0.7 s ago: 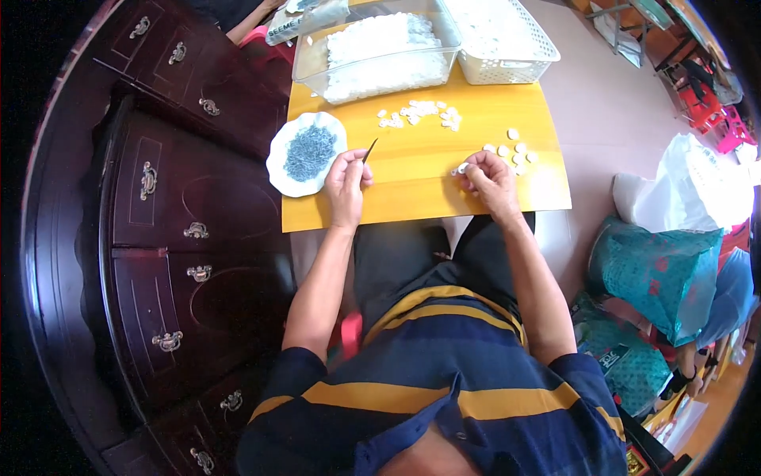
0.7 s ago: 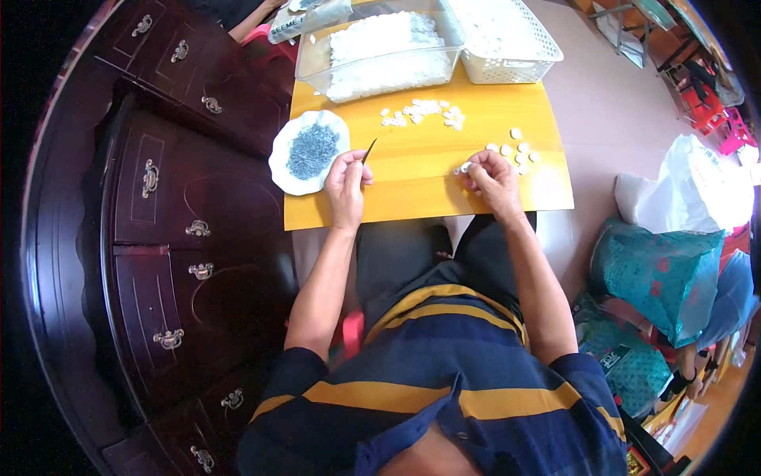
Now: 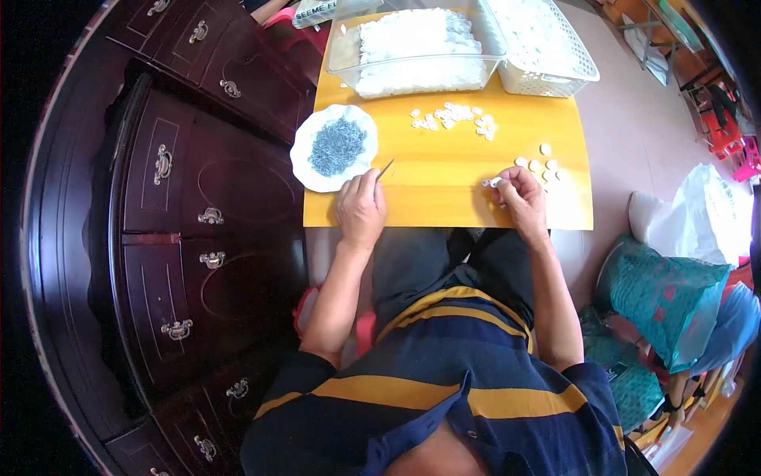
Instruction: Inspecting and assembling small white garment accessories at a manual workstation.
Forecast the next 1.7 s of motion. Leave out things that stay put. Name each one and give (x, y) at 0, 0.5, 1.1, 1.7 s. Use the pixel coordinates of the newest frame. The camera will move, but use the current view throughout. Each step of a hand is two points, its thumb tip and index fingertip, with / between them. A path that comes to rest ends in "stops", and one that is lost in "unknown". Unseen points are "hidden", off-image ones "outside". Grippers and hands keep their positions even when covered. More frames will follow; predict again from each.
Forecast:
left hand: (377, 184)/(376, 169) (389, 184)/(388, 178) (393, 172)/(388, 173) (430, 208)/(430, 207)

